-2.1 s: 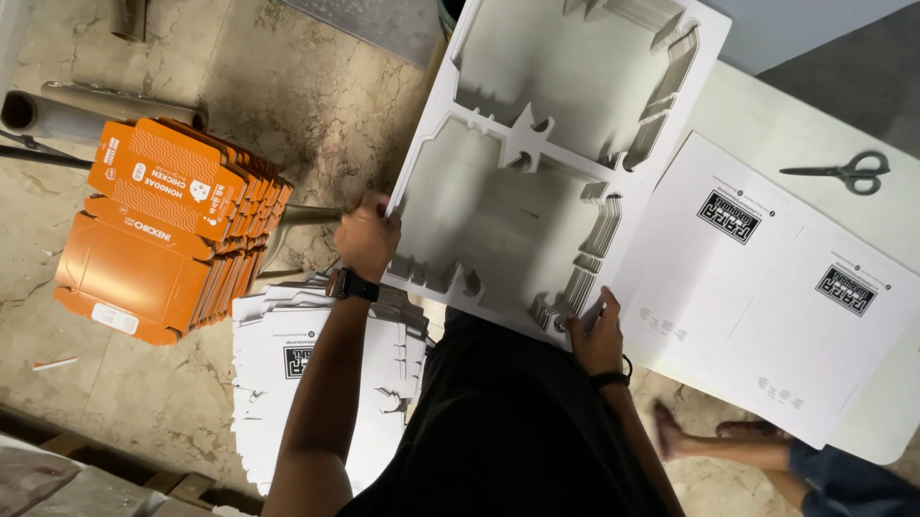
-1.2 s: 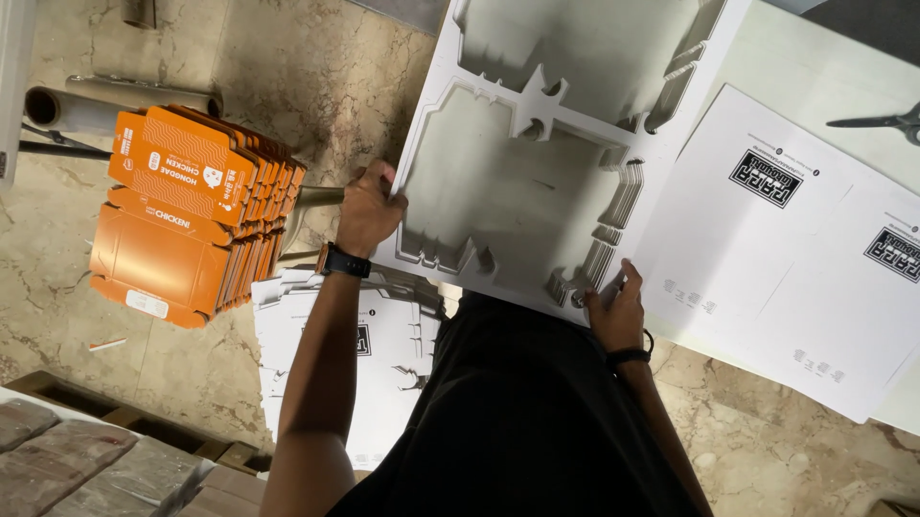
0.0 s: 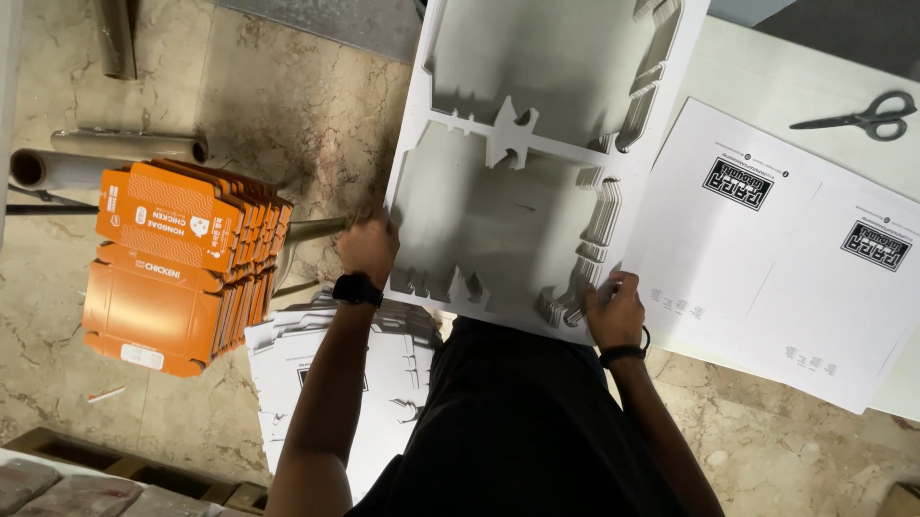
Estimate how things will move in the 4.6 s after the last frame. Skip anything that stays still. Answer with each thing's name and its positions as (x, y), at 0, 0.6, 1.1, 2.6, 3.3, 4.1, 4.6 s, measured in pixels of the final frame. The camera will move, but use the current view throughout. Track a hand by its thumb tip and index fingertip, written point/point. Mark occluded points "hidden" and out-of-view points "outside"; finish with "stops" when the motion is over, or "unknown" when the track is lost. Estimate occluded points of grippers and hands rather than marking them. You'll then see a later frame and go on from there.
left hand: (390, 227)/(383, 237) (393, 199)/(386, 195) (417, 137)/(407, 116) (424, 115)/(431, 122) (420, 116)/(426, 127) (422, 113)/(424, 124) (414, 111)/(428, 108)
right hand: (590, 289)/(613, 280) (591, 290)/(611, 275) (590, 292)/(615, 271) (620, 174)/(629, 147) (617, 179)/(627, 152) (619, 177)/(630, 145) (625, 173)/(633, 136)

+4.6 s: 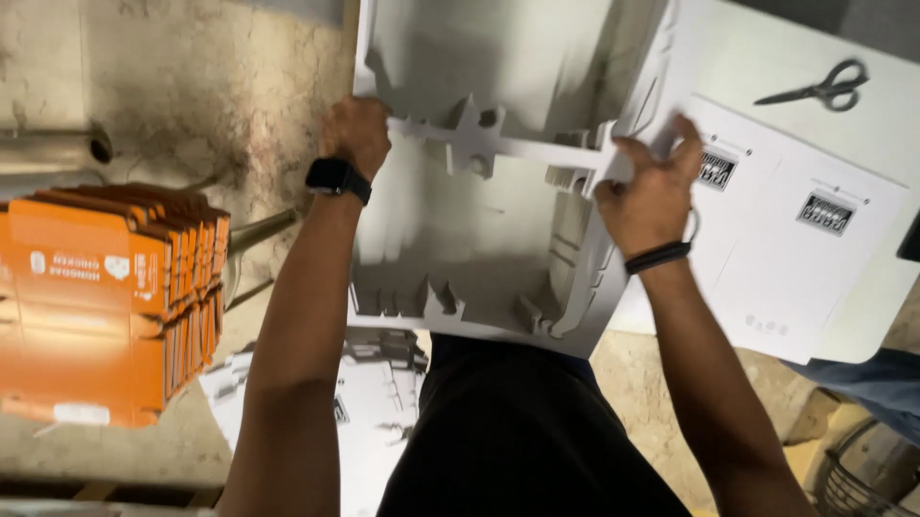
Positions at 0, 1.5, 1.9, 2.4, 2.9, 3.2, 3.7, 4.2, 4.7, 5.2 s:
stack of white die-cut cardboard frames: (489, 145) (476, 133) stops
left hand: (360, 111)/(376, 106) (363, 117)/(370, 128) (373, 121)/(377, 126) (379, 121)/(376, 128) (384, 125)/(384, 127) (385, 126)/(384, 130) (384, 123)/(386, 126) (385, 126)/(388, 129) (390, 126)/(392, 127) (402, 129)/(396, 123)
right hand: (607, 181)/(614, 139) (487, 117)/(501, 124) (489, 120)/(503, 122) (495, 117)/(506, 117) (506, 122)/(508, 110) (499, 118)/(512, 118) (493, 114)/(499, 120) (494, 113)/(497, 123) (471, 155)/(478, 111) (476, 153)/(485, 122)

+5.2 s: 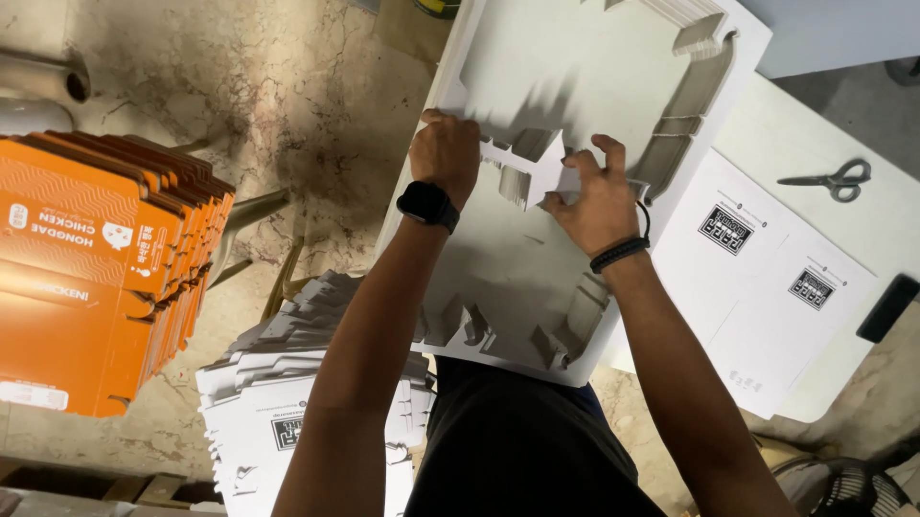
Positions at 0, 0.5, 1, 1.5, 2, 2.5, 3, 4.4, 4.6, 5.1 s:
left hand: (465, 152)/(460, 146) (465, 144)/(460, 142) (458, 139)/(456, 140) (472, 126)/(452, 133) (461, 139)/(461, 137) (453, 129)/(456, 132) (447, 129)/(444, 127) (435, 182)/(410, 138) (392, 195)/(366, 184) (378, 193)/(373, 200)
right hand: (554, 197)/(570, 170) (554, 196)/(570, 167) (551, 193)/(568, 165) (550, 197)/(568, 164) (540, 191)/(550, 154) (534, 187)/(553, 145) (603, 204)/(601, 181) (733, 189)/(737, 192) (730, 87)/(756, 84) (721, 72)/(754, 66)

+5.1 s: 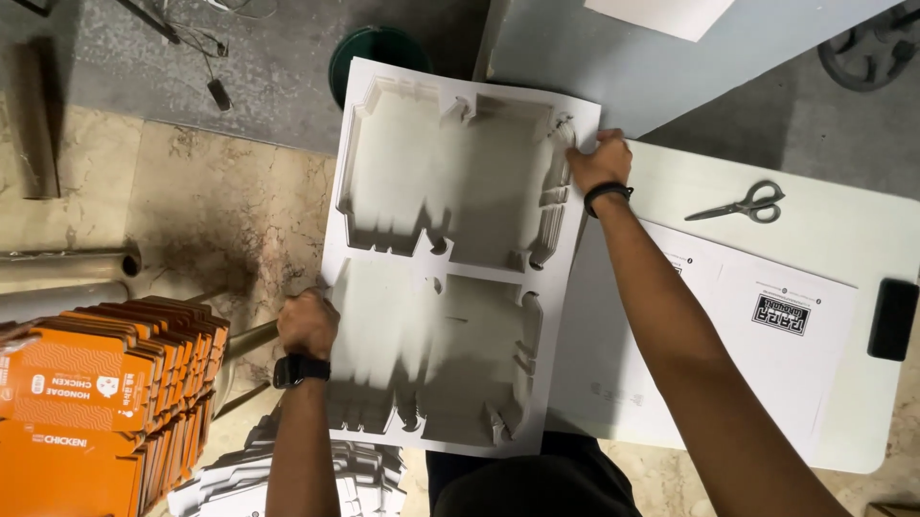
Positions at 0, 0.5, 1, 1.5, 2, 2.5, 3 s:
left hand: (319, 307)/(315, 313) (323, 308)/(321, 310) (325, 312)/(316, 315) (326, 328)/(316, 342) (328, 312)/(320, 348) (332, 312)/(327, 341) (329, 312)/(333, 344)
right hand: (570, 153)/(599, 141) (566, 155)/(594, 135) (570, 156)/(589, 154) (566, 152)/(602, 133) (455, 101)/(474, 110) (458, 101)/(473, 100) (469, 98)/(482, 117)

